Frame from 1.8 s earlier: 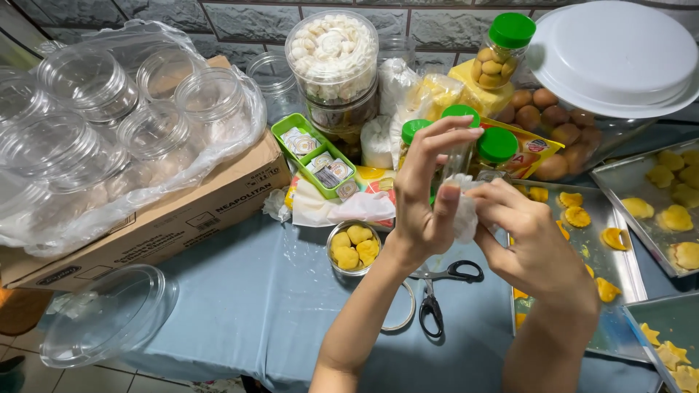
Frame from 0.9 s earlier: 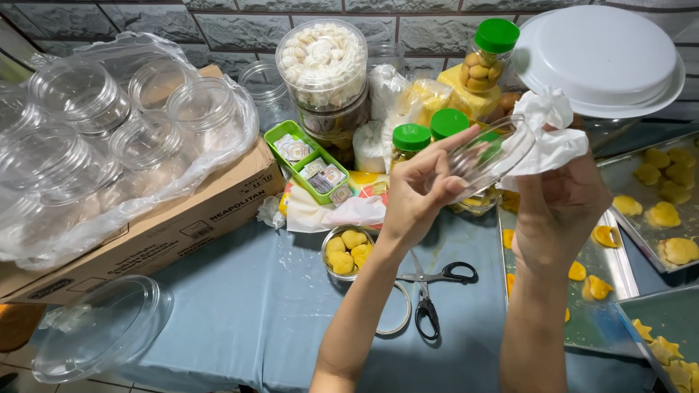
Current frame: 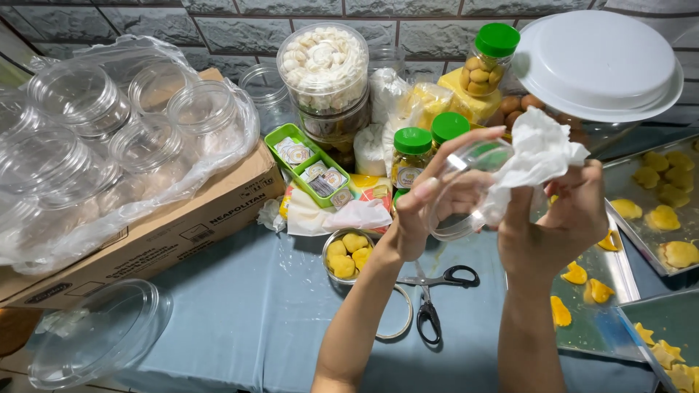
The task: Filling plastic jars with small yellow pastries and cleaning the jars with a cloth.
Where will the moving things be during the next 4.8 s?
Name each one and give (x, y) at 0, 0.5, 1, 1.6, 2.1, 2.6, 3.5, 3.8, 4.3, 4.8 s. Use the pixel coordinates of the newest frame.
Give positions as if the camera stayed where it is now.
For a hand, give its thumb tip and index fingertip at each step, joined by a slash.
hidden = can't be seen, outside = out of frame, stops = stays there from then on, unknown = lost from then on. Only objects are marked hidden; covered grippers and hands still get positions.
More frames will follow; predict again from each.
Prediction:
clear plastic jar lid: (472, 190) (453, 182) (461, 194) (443, 164) (432, 168) (416, 157) (422, 167) (447, 165) (440, 175) (439, 169)
crumpled white tissue: (535, 155) (506, 140) (462, 161) (431, 152) (454, 134) (414, 189) (438, 176) (415, 164) (461, 124) (457, 157)
left hand: (436, 184)/(493, 133) (412, 172)/(467, 124) (424, 166)/(457, 140) (393, 180)/(445, 147) (401, 162)/(428, 114) (360, 154)/(412, 112) (376, 157)/(427, 114) (404, 164)/(459, 124) (417, 151)/(448, 137) (405, 149)/(401, 156)
right hand: (526, 171)/(545, 191) (496, 189)/(501, 166) (471, 194)/(462, 193) (456, 200)/(436, 187) (461, 178)/(459, 156) (428, 226)/(427, 216) (456, 207)/(445, 195) (419, 238)/(414, 191) (448, 205)/(447, 126) (462, 196)/(464, 174)

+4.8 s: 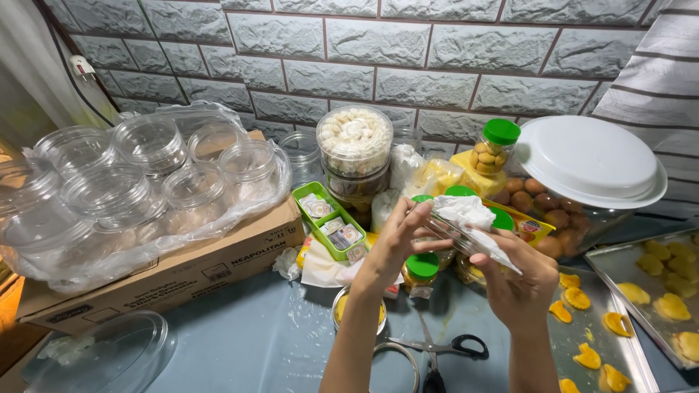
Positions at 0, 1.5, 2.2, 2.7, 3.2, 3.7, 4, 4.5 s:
clear plastic jar lid: (453, 229) (446, 224) (452, 225) (454, 230) (462, 232) (471, 231) (458, 225) (360, 309)
crumpled white tissue: (470, 221) (460, 250) (471, 257) (470, 255) (488, 236) (498, 226) (490, 270) (501, 283)
left hand: (425, 209)/(419, 216) (449, 207)/(451, 182) (457, 212)/(458, 188) (474, 222)/(452, 184) (473, 220)/(468, 193) (488, 233)/(486, 197) (487, 245)/(462, 181) (385, 330)/(341, 283)
right hand: (474, 254)/(476, 236) (458, 247)/(448, 256) (515, 234)/(465, 259) (487, 227)/(478, 276) (478, 249)/(469, 244) (486, 235)/(488, 248) (500, 281)/(496, 280) (502, 292)/(500, 290)

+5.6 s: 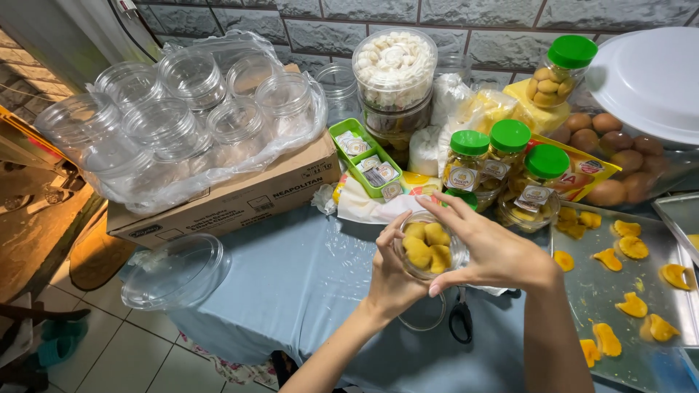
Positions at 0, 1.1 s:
clear plastic jar lid: (430, 246) (519, 174)
small clear jar of yellow pastries: (426, 249) (488, 173)
left hand: (451, 284)/(402, 231) (490, 166)/(492, 142)
right hand: (434, 296)/(419, 199) (503, 185)/(518, 121)

